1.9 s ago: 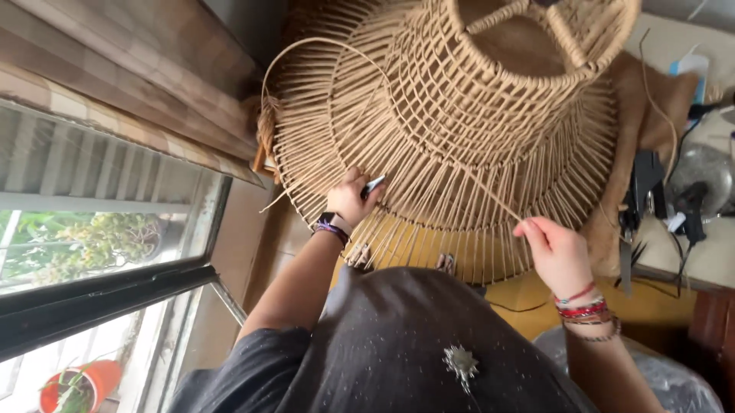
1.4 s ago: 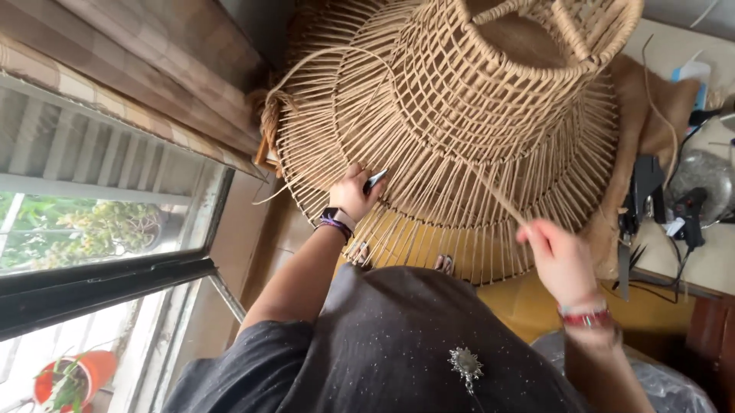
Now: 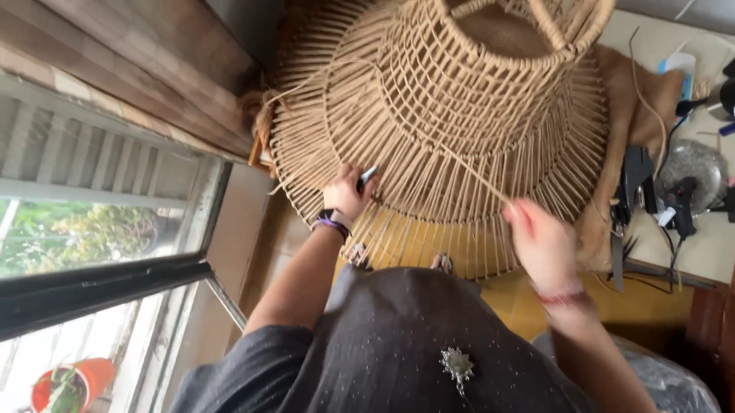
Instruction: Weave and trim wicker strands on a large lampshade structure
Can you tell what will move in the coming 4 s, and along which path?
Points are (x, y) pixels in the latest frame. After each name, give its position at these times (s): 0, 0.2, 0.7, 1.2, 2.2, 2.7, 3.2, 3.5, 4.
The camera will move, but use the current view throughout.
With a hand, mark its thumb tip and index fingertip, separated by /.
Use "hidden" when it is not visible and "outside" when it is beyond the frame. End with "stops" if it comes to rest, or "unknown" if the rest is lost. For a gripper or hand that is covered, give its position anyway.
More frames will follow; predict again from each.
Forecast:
long wicker weaving strand: (480, 179) (457, 161) (462, 161) (463, 167) (488, 184) (480, 178) (489, 184) (455, 170) (453, 158)
right hand: (500, 203)/(496, 203) (472, 184)/(472, 178) (477, 181)/(473, 175) (476, 188)/(476, 190) (496, 208)/(490, 217) (494, 206)/(491, 225) (498, 210)/(490, 221) (468, 184)/(468, 198) (465, 167)/(464, 184)

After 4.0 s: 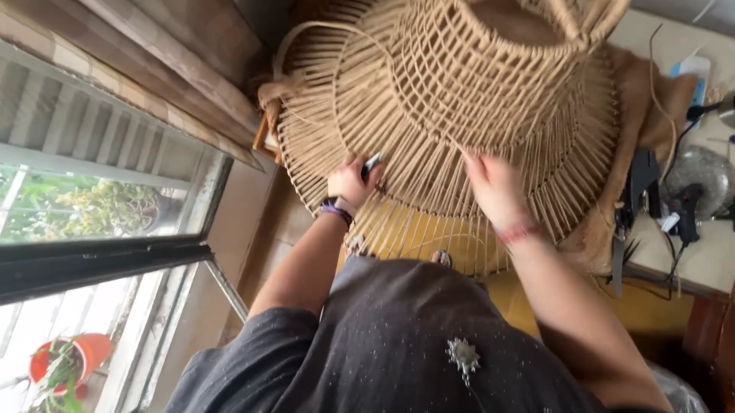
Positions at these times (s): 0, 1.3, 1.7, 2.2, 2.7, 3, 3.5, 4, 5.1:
large woven wicker lampshade: (457, 109) (460, 102) (458, 105) (460, 107) (458, 108) (459, 95) (457, 89) (454, 88) (446, 93)
yellow and black needle-nose pliers: (370, 165) (370, 167) (369, 168) (369, 166) (365, 170) (330, 106) (332, 67) (357, 112) (364, 110)
long wicker weaving strand: (462, 149) (474, 166) (491, 179) (497, 178) (487, 175) (456, 144) (442, 136) (473, 159) (466, 150)
left hand: (383, 168)/(369, 165) (383, 168)/(368, 165) (381, 168)/(368, 166) (382, 170)/(368, 166) (381, 170)/(366, 167) (357, 113)/(345, 108) (354, 91)/(355, 78) (377, 108)/(399, 81) (370, 91)/(393, 65)
right hand: (474, 159)/(471, 176) (486, 190)/(480, 199) (522, 203)/(509, 214) (524, 200)/(514, 211) (515, 198)/(505, 206) (465, 167)/(461, 163) (448, 145)/(460, 169) (493, 174)/(493, 174) (472, 155)/(473, 165)

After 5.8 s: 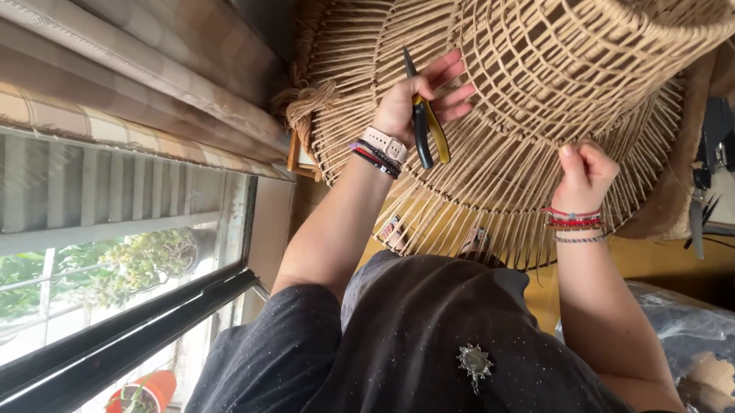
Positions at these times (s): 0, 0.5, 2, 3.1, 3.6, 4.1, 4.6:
large woven wicker lampshade: (505, 98) (511, 100) (518, 100) (551, 93) stops
yellow and black needle-nose pliers: (420, 115) (451, 106) (416, 158) (453, 174) (445, 173) stops
long wicker weaving strand: (556, 146) (561, 143) outside stops
left hand: (436, 95)/(458, 57) (440, 104)/(477, 73) (432, 170)/(423, 148) (476, 197)/(462, 159) (467, 185)/(457, 153) stops
right hand: (564, 144)/(573, 178) (566, 139)/(570, 165) (560, 149)/(623, 108) (602, 107)/(645, 57) (702, 13)/(729, 23) (682, 22)/(701, 18) (670, 25)/(683, 28)

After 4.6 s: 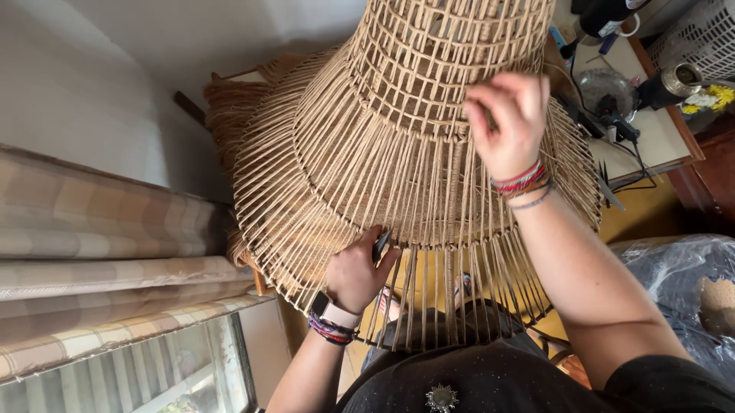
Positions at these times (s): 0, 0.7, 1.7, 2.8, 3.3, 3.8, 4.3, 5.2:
large woven wicker lampshade: (423, 161) (425, 160) (432, 148) (440, 149) (427, 147) (413, 149) (412, 155) (414, 149)
yellow and black needle-nose pliers: (381, 243) (382, 244) (387, 245) (387, 245) (386, 238) (396, 241) (398, 243) (384, 240)
left hand: (402, 247)/(385, 228) (404, 252)/(384, 229) (405, 254)/(389, 230) (404, 244)/(391, 231) (402, 245)/(389, 235) (408, 248)/(397, 242) (408, 251)/(395, 245) (395, 250)/(382, 236)
right hand: (463, 96)/(472, 94) (461, 101)/(467, 107) (408, 142)/(409, 103) (460, 159)/(483, 111) (444, 165)/(464, 118) (373, 186)/(381, 129) (370, 215)/(370, 162) (454, 178)/(472, 133)

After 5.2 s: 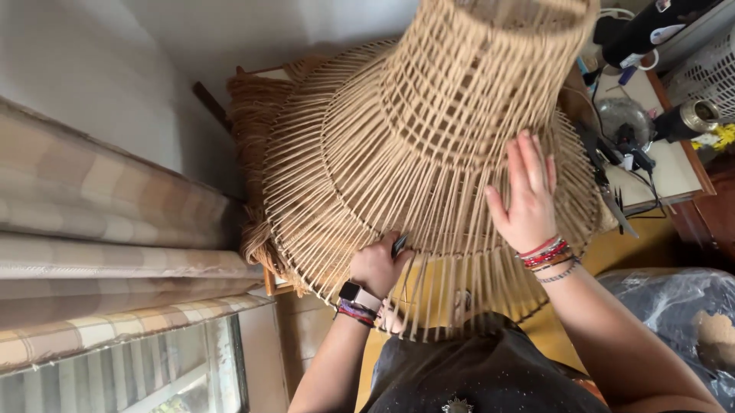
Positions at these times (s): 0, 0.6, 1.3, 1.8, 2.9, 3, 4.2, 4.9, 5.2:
large woven wicker lampshade: (442, 155) (432, 162) (425, 154) (426, 153) (436, 170) stops
yellow and black needle-nose pliers: (400, 244) (384, 256) (329, 210) (330, 213) (587, 297) (637, 313) (603, 328) (457, 329) (545, 309)
long wicker weaving strand: (568, 158) (568, 158) (568, 158) (568, 158) (634, 275) (709, 269) (648, 306) (584, 298) (579, 303)
left hand: (410, 255)/(398, 240) (396, 261)/(384, 245) (328, 222)/(329, 200) (339, 221)/(331, 200) (581, 299)/(586, 277) (644, 320)/(631, 300) (603, 331)/(576, 294) (461, 345)/(458, 338) (528, 310)/(535, 283)
right hand: (485, 186)/(508, 142) (483, 114)/(512, 96) (428, 127)/(458, 104) (447, 133)/(438, 123) (679, 290)/(683, 292) (675, 302)/(681, 301) (712, 295)/(706, 291) (696, 288)/(688, 282) (617, 296)/(613, 292)

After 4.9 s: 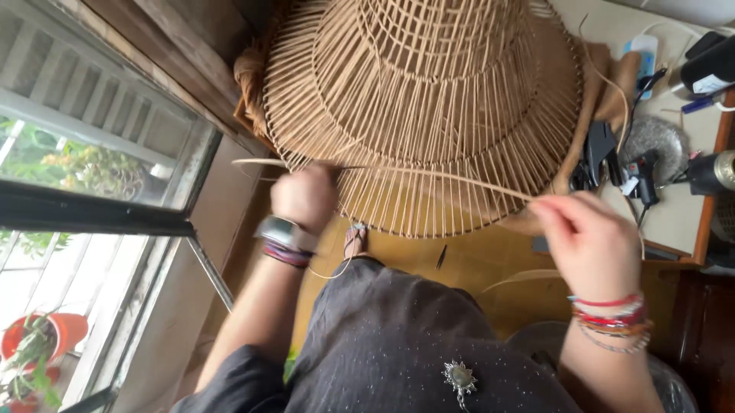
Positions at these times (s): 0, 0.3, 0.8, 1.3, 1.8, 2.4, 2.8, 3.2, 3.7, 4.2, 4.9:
yellow and black needle-nose pliers: (335, 172) (407, 180) (323, 102) (311, 92) (353, 96) (338, 99) (402, 113) (397, 104) (450, 155) (431, 113) (486, 129)
long wicker weaving strand: (436, 174) (418, 165) (368, 67) (360, 58) (346, 53) (320, 1) (352, 15) (364, 18) (403, 63) (392, 35) (440, 69)
left hand: (330, 183)/(334, 184) (393, 173)/(412, 153) (324, 105)/(326, 109) (317, 100)/(310, 104) (361, 100)/(366, 94) (344, 47)/(355, 52) (353, 52)/(364, 46) (363, 52)/(374, 49) (395, 68)/(407, 60) (395, 75)/(391, 76) (433, 86)/(430, 85)
right hand: (530, 201)/(530, 199) (451, 166)/(454, 166) (437, 112)/(442, 115) (431, 107)/(439, 106) (388, 90)/(390, 92) (337, 129)/(331, 111) (396, 148)/(383, 134) (392, 135)/(380, 125) (454, 186)/(466, 172) (442, 142)/(423, 135) (500, 156)/(498, 139)

